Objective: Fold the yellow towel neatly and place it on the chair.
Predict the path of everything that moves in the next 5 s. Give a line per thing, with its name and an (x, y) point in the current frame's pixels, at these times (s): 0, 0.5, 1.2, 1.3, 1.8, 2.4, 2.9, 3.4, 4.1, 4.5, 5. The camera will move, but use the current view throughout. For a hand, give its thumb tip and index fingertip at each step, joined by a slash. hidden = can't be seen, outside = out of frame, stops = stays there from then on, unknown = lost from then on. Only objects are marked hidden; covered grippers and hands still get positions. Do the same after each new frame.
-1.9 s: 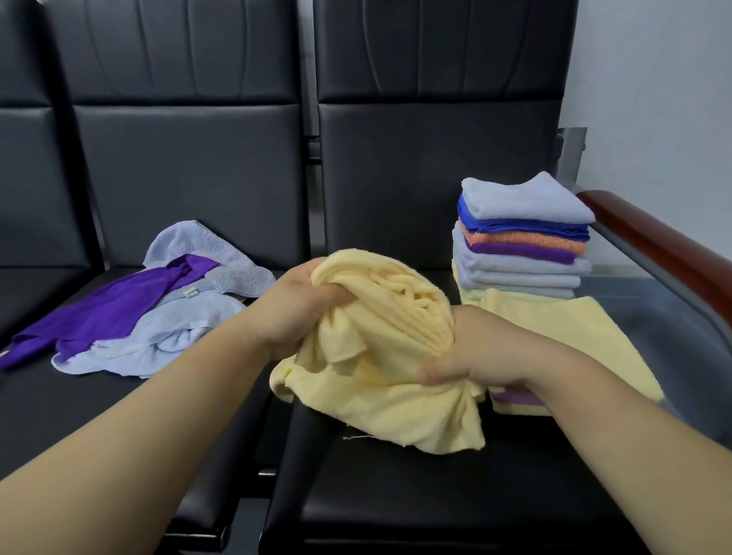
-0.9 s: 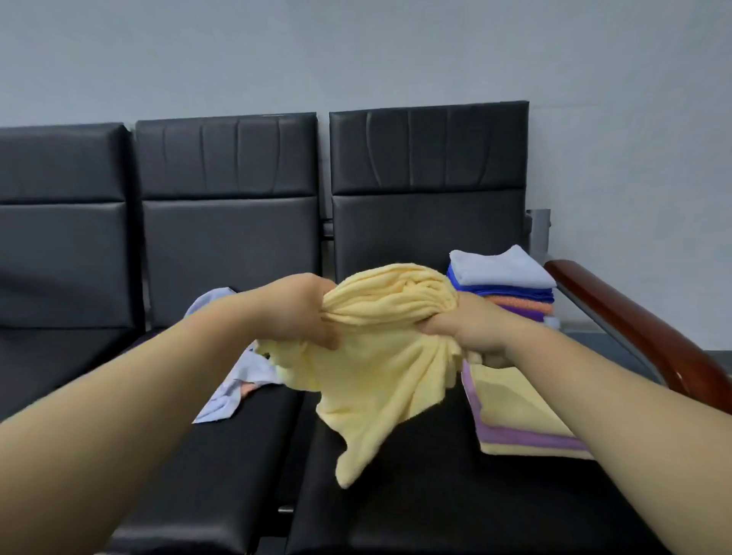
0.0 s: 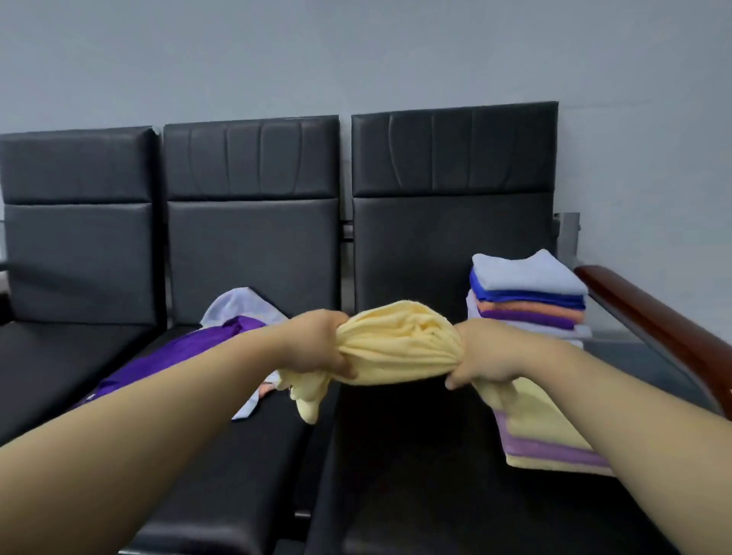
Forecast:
yellow towel: (395, 346) (390, 457) (389, 489) (389, 490) (391, 496) (393, 497) (393, 497) (394, 497) (389, 490) (389, 481) (390, 478)
left hand: (354, 372)/(352, 350) (380, 409)/(355, 429) (319, 432)/(315, 439) (316, 432)/(309, 438) (354, 422)/(343, 428) (361, 416)/(349, 417) (347, 409)/(342, 414) (346, 408)/(339, 412) (345, 407)/(339, 406) (340, 422)/(325, 419) (310, 420)/(297, 421)
right hand: (448, 388)/(451, 370) (408, 416)/(425, 406) (448, 431)/(449, 429) (450, 424)/(451, 419) (434, 421)/(426, 408) (437, 415)/(439, 417) (436, 425)/(434, 424) (435, 404)/(434, 410) (436, 401)/(440, 402) (460, 381)/(464, 385) (476, 382)/(481, 390)

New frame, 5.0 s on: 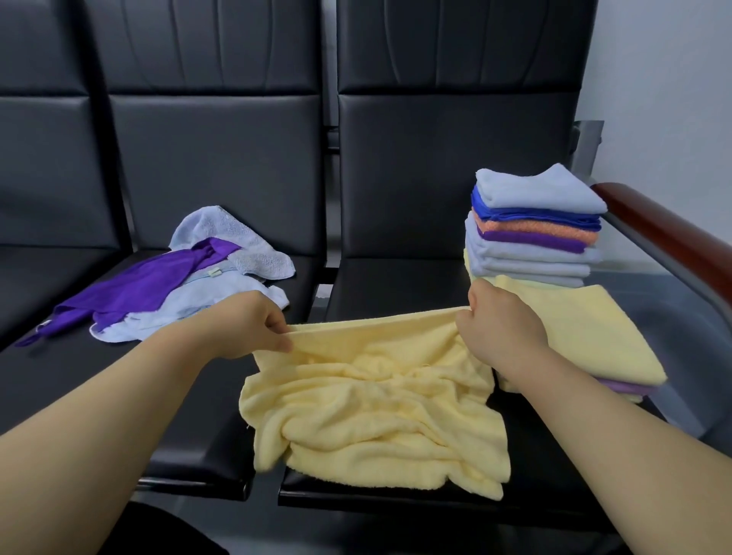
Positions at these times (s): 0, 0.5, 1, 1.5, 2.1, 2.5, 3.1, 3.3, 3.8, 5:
yellow towel: (377, 403) (378, 403) (377, 397) (360, 194) (363, 349) (361, 364) (366, 366) (372, 367) (380, 368) (378, 353)
left hand: (291, 345)/(276, 346) (260, 325)/(252, 332) (251, 315)/(243, 325) (208, 107)/(225, 112) (229, 292)/(234, 299) (236, 315)/(241, 326) (276, 327)/(275, 336) (336, 325)/(325, 330) (383, 344)/(369, 340) (343, 318)/(331, 321)
right hand: (475, 306)/(480, 315) (478, 310)/(482, 319) (481, 308)/(472, 311) (512, 116)/(501, 119) (472, 321)/(467, 332) (461, 327)/(458, 335) (431, 311)/(444, 320) (428, 330)/(439, 334) (421, 313)/(421, 304) (441, 305)/(445, 311)

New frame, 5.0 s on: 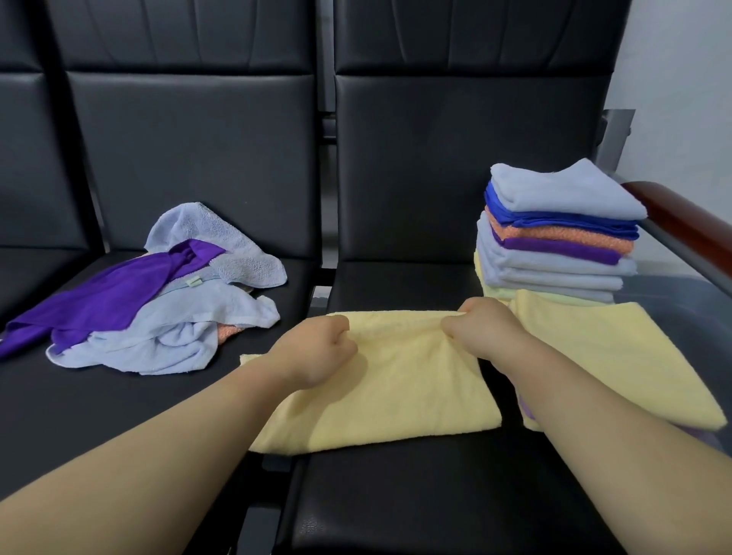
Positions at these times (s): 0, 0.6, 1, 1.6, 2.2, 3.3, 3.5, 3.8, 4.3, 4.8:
yellow towel: (383, 380) (390, 368) (387, 366) (377, 362) (377, 336) (366, 356) (365, 373) (367, 384) (346, 384) (346, 379)
left hand: (343, 340)/(329, 344) (350, 309)/(343, 317) (353, 308)/(346, 311) (345, 322)/(329, 310) (280, 319)/(250, 317) (232, 359)/(244, 358) (222, 374)/(242, 365) (238, 386)/(266, 375) (455, 430)/(439, 423) (435, 455)/(411, 461)
right hand: (455, 323)/(459, 331) (448, 318)/(449, 321) (450, 318)/(452, 310) (468, 304)/(460, 301) (512, 277)/(499, 239) (466, 413)/(468, 408) (470, 435)/(465, 434) (479, 448)/(461, 449) (491, 399)/(467, 388) (471, 394)/(477, 407)

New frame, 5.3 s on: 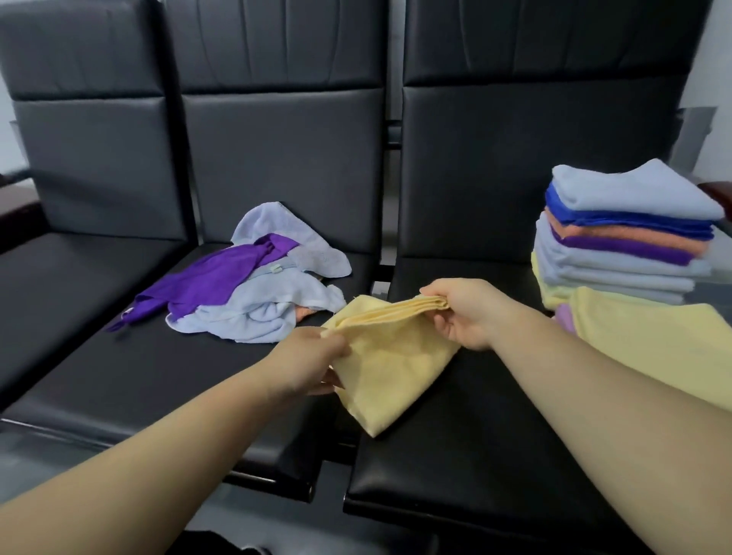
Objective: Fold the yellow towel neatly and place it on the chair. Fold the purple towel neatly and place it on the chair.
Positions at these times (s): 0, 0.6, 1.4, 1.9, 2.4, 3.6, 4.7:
yellow towel: (391, 360) (363, 351) (644, 303) (704, 338) outside hidden (677, 334)
purple towel: (212, 278) (212, 278) hidden hidden hidden (207, 274) (385, 328)
left hand: (347, 347)/(350, 351) (317, 350)/(305, 354) (509, 242)/(513, 233) (590, 291)/(571, 277) (528, 284)/(502, 257) (225, 300)/(217, 291) (311, 234)/(319, 248)
right hand: (419, 294)/(419, 298) (371, 312)/(387, 309) (662, 262)/(666, 262) (729, 320)/outside (614, 309)/(622, 291) (265, 288)/(265, 274) (432, 289)/(457, 288)

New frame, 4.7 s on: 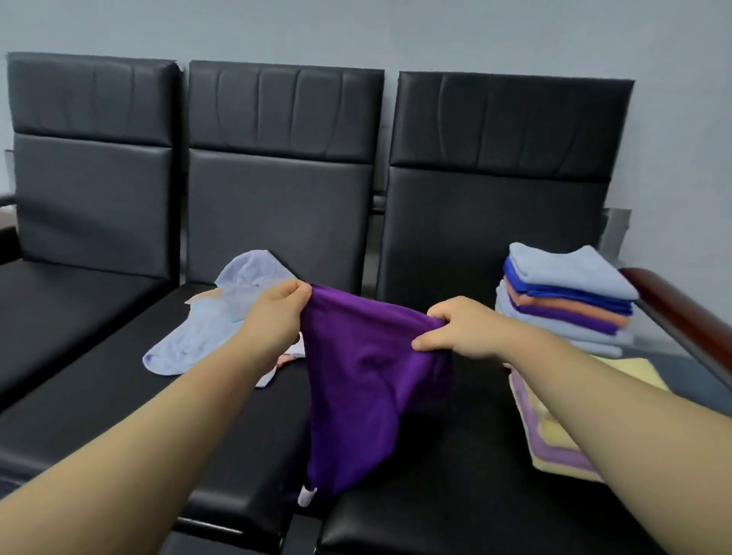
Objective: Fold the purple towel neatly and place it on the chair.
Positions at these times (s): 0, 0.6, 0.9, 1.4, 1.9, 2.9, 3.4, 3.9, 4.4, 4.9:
purple towel: (366, 378) (405, 319) (409, 274) (394, 414) (396, 409) (406, 395) (409, 396) (415, 395) (420, 397) (423, 402)
left hand: (307, 289)/(313, 302) (291, 235)/(298, 233) (281, 212)/(292, 212) (279, 358)/(275, 375) (302, 342)/(299, 361) (326, 332)/(324, 338) (360, 350)/(347, 343) (410, 382)/(381, 369) (419, 389)/(383, 376) (421, 378)/(405, 364)
right hand: (410, 344)/(431, 344) (483, 277)/(494, 282) (506, 241)/(507, 245) (471, 425)/(486, 426) (472, 383)/(471, 390) (490, 380)/(490, 384) (463, 389)/(480, 356) (481, 371)/(502, 358) (487, 370)/(498, 371) (469, 416)/(469, 425)

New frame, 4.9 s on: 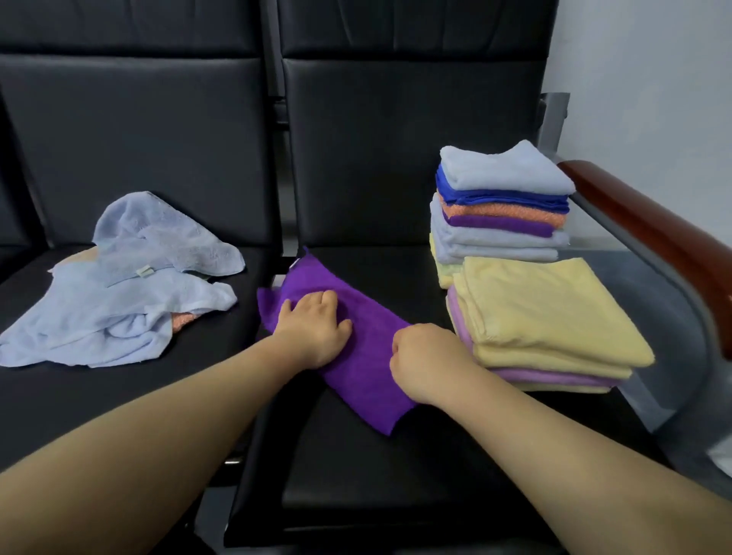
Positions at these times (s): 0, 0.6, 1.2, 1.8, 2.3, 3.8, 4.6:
purple towel: (352, 343) (374, 349) (372, 342) (355, 384) (352, 372) (440, 282) (530, 298)
left hand: (350, 317)/(333, 304) (343, 368)/(338, 337) (320, 425)/(351, 391) (291, 377)/(289, 371) (307, 319)/(308, 319) (377, 222)/(378, 242) (482, 254)/(465, 253)
right hand: (401, 350)/(403, 359) (389, 389)/(404, 400) (375, 426)/(399, 413) (388, 394)/(397, 399) (393, 324)/(403, 324) (492, 234)/(490, 243) (570, 250)/(588, 250)

